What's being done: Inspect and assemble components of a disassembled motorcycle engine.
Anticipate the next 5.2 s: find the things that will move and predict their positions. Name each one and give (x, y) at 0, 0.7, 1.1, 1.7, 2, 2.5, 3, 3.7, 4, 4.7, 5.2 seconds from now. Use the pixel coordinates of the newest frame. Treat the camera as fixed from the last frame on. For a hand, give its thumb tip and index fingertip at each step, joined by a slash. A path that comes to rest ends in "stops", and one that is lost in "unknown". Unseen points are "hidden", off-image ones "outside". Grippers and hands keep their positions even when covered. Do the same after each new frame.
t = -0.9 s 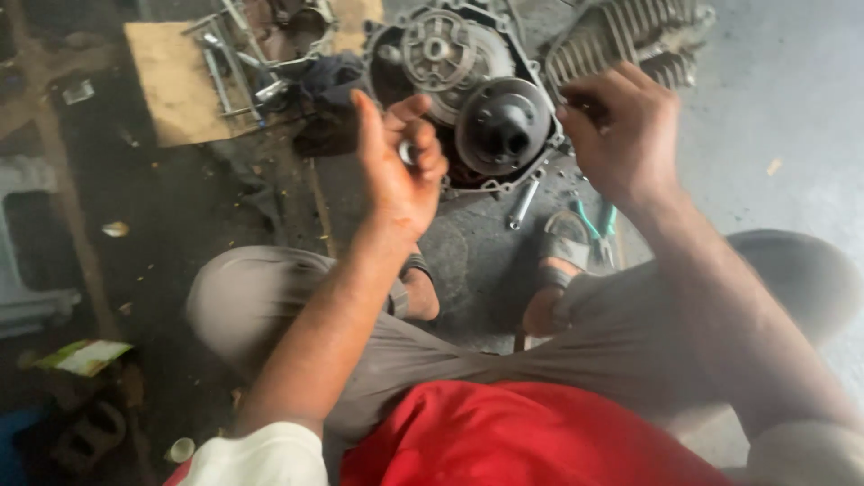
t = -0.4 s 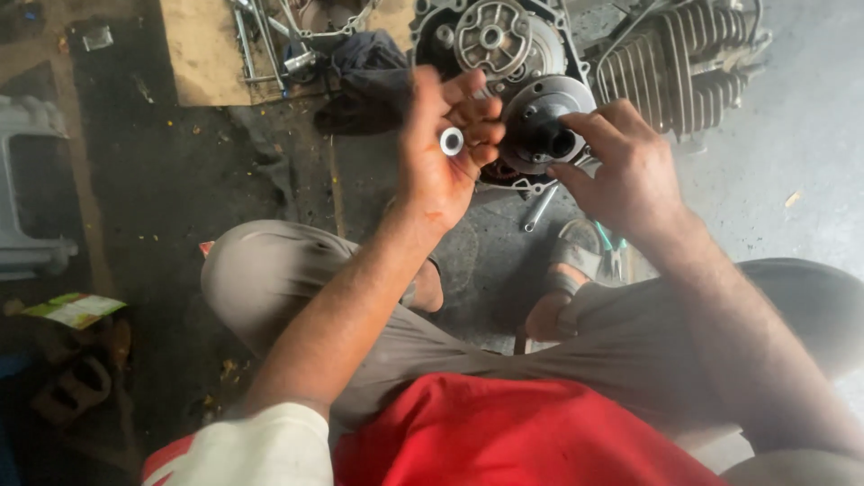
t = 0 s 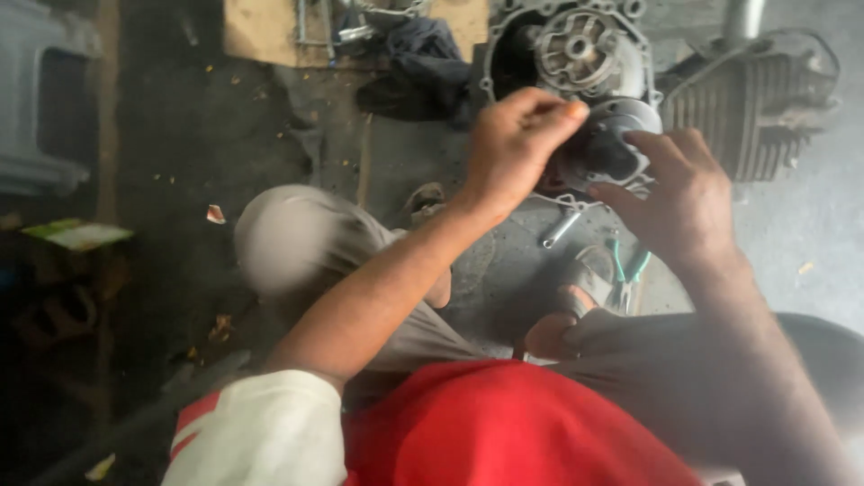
round metal rotor with black hub: (607, 146) (605, 147) (612, 143) (643, 155) (622, 150) (619, 153) (618, 157) (618, 149) (615, 150) (604, 153) (622, 150)
left hand: (579, 112)/(574, 118) (573, 101)/(556, 110) (571, 114)/(553, 130) (610, 131)/(598, 162) (597, 132)/(579, 155) (602, 144)/(578, 165) (596, 175)/(589, 190) (585, 145)/(570, 182) (604, 120)/(561, 152) (573, 191)/(541, 196) (602, 139)/(583, 151)
right hand: (599, 192)/(630, 135) (612, 177)/(640, 139) (599, 167)/(623, 136) (660, 173)/(680, 141) (699, 149)/(672, 127) (670, 162)/(672, 128) (654, 129)/(657, 102) (660, 128)/(670, 105) (663, 147)/(676, 127) (668, 142)/(670, 109) (651, 158)/(651, 118)

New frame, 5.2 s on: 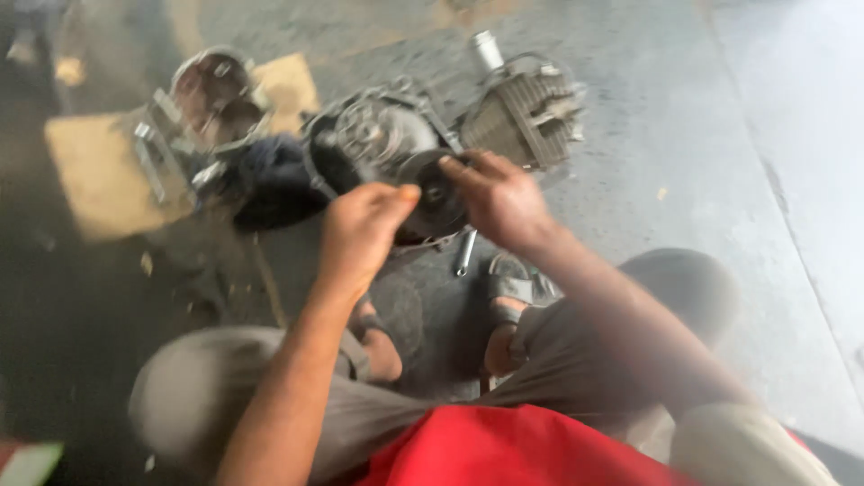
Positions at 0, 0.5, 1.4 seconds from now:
round metal rotor with black hub: (435, 193) (432, 198) (481, 121)
left hand: (412, 194)/(408, 205) (329, 141)/(348, 144) (407, 162)/(390, 157)
right hand: (466, 186)/(446, 160) (433, 194)/(435, 173) (498, 101)/(503, 72)

